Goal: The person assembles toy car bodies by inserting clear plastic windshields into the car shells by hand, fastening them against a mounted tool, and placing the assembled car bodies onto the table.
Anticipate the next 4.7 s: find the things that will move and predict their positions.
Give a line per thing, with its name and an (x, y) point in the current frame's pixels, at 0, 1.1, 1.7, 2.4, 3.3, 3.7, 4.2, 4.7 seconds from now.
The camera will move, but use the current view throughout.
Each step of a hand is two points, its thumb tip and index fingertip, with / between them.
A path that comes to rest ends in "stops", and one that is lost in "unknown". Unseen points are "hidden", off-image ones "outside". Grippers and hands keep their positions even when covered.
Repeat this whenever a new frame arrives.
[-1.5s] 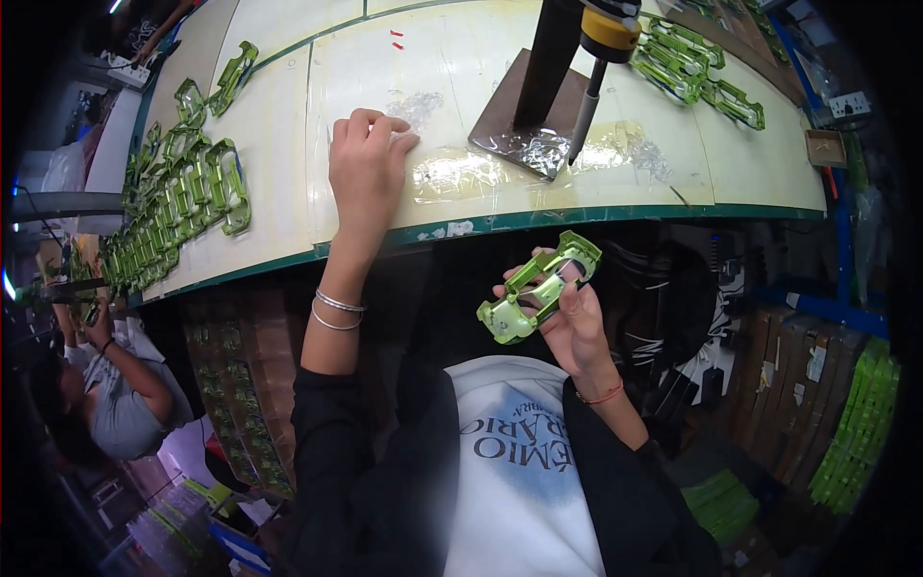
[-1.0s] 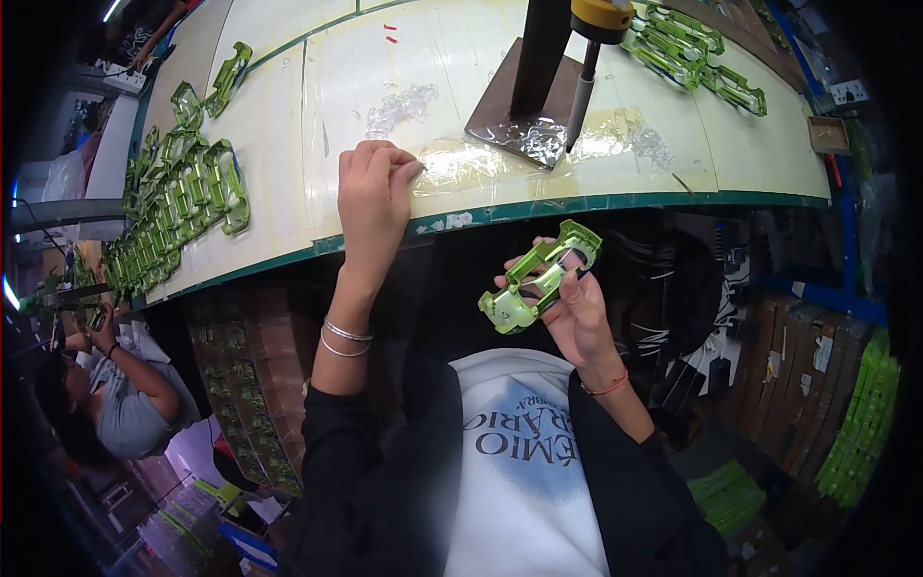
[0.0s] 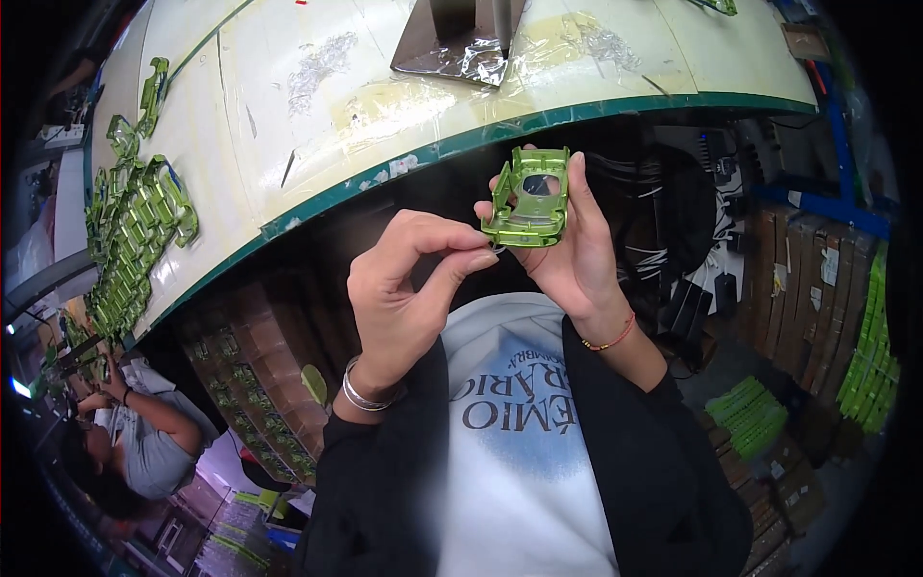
green toy car body: (529, 199) (519, 207) (512, 207) (505, 214) (624, 190) (623, 195) (622, 194) (624, 183)
left hand: (482, 256)/(473, 237) (479, 251)/(463, 242) (461, 251)/(466, 248) (486, 244)/(470, 235) (624, 116)/(626, 109) (613, 76)/(601, 74) (630, 76)/(626, 69) (597, 144)/(610, 141)
right hand: (590, 157)/(520, 164) (573, 163)/(512, 176) (569, 164)/(524, 175) (546, 166)/(496, 186) (648, 170)/(615, 179) (652, 174)/(610, 179) (652, 170)/(612, 177) (658, 164)/(625, 168)

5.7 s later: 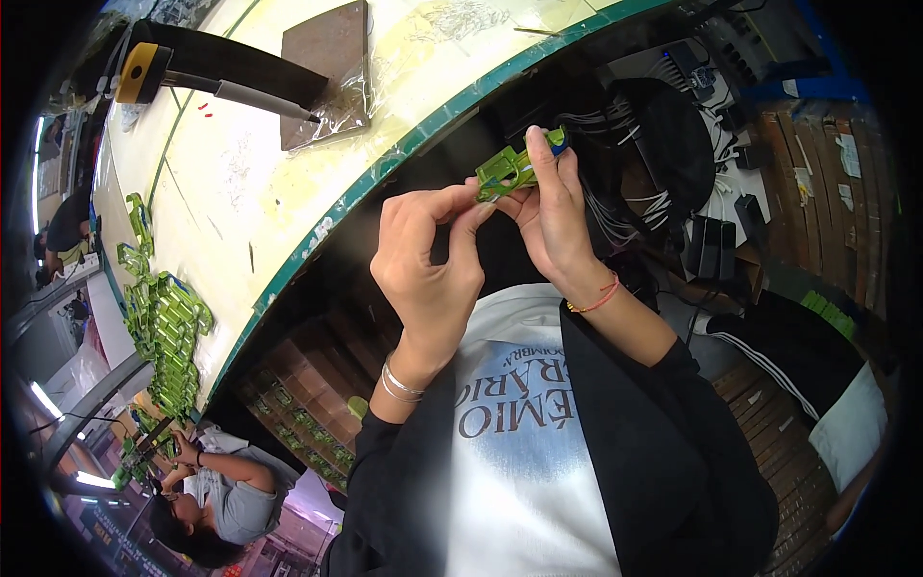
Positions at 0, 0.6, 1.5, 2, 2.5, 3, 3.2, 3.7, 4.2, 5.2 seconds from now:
green toy car body: (516, 166) (477, 186) (410, 127) (375, 112) (381, 105) (386, 98) (387, 99) (387, 100) (391, 100) (390, 119)
left hand: (475, 207)/(469, 196) (454, 234)/(423, 205) (423, 209)/(340, 177) (401, 221)/(305, 174) (412, 211)/(316, 166) (415, 212)/(323, 162) (420, 217)/(324, 164) (425, 227)/(323, 162) (365, 199)/(328, 136) (334, 216)/(334, 135)
right hand: (537, 134)/(528, 142) (516, 141)/(484, 156) (390, 135)/(479, 64) (350, 135)/(463, 25) (364, 122)/(467, 19) (369, 113)/(471, 11) (369, 115)/(471, 11) (370, 116)/(481, 10) (351, 150)/(460, 38) (330, 163)/(417, 95)

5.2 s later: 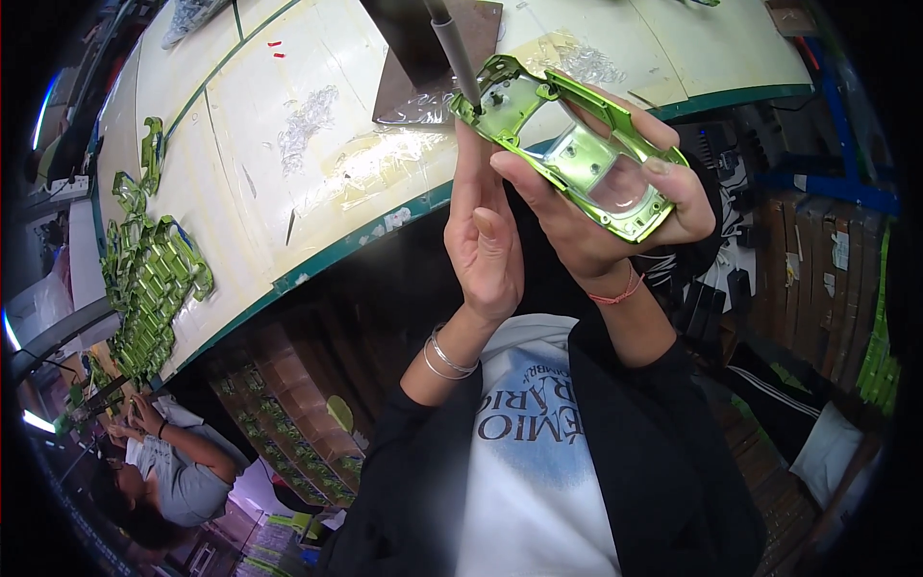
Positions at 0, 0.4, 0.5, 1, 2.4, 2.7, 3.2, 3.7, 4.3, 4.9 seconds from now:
green toy car body: (568, 146) (569, 141) (565, 143) (560, 144) (567, 129) (566, 128) (570, 130) (572, 126) (579, 140) (686, 24)
left hand: (479, 216)/(455, 127) (433, 212)/(457, 119) stops
right hand: (485, 159)/(647, 154) (494, 165)/(657, 149) (489, 164)/(648, 147) (493, 168)/(645, 139) (507, 142)/(653, 132) (505, 146)/(650, 134) (515, 142)/(654, 136) (523, 135)/(657, 131) (543, 162)/(652, 130) (676, 25)/(711, 26)

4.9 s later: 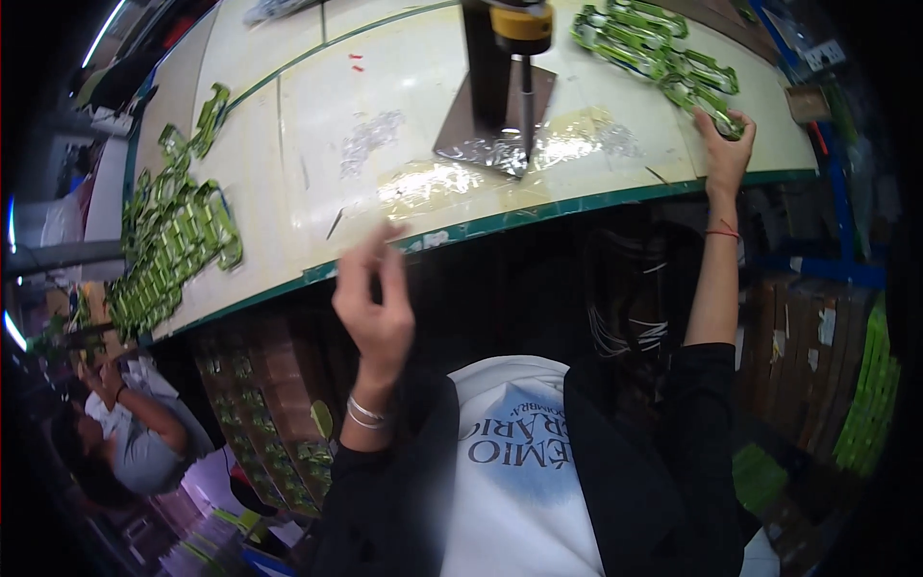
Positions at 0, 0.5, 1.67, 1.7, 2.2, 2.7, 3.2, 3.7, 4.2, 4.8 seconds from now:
green toy car body: (222, 225) (219, 212) (512, 292) (514, 290) (517, 285) (520, 280) (522, 275) (531, 276) stops
left hand: (390, 253)/(379, 221) (237, 226)/(229, 232) (377, 196)/(376, 189) (389, 204)/(387, 196) (455, 241)/(462, 222) (439, 237)/(444, 230) (422, 235)/(426, 222) (484, 308)/(484, 300) (486, 310)/(483, 301) (488, 314)/(482, 307)
right hand: (698, 110)/(729, 112) (652, 180)/(665, 167) (534, 288)/(513, 257) (537, 287)/(514, 257) unknown

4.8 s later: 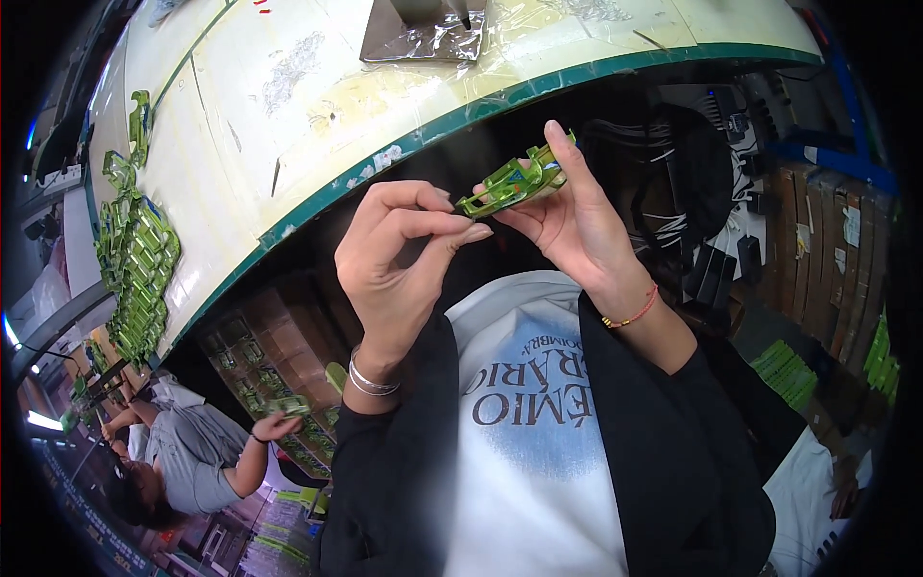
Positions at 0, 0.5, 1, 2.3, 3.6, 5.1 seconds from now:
green toy car body: (515, 180) (545, 172) (620, 152) (617, 149) (567, 177) (553, 182)
left hand: (472, 232)/(460, 224) (504, 220)/(490, 211) (611, 54)/(609, 40) (549, 84)/(570, 65) (508, 205)/(509, 193) (497, 225)/(505, 209)
right hand: (565, 128)/(521, 162) (582, 121)/(542, 146) (651, 126)/(608, 139) (653, 117)/(609, 133) (609, 138)/(566, 162) (599, 135)/(562, 160)

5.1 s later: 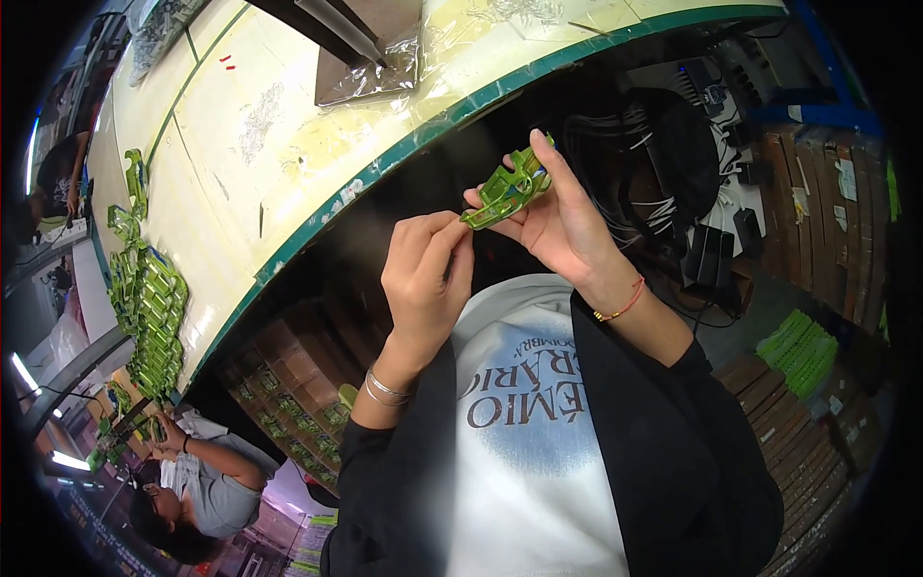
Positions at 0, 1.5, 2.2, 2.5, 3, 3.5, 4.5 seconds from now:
green toy car body: (508, 189) (568, 151) (618, 140) (617, 137) (603, 137) (561, 149) (540, 163)
left hand: (463, 239)/(465, 223) (472, 183)/(470, 174) (550, 34)/(549, 30) (559, 66)/(551, 61) (536, 101)/(550, 90) (513, 185)/(526, 153) (525, 208)/(513, 198)
right hand: (546, 135)/(514, 167) (615, 109)/(562, 129) (661, 112)/(623, 122) (660, 111)/(624, 120) (648, 111)/(599, 115) (608, 109)/(557, 124) (583, 126)/(541, 151)

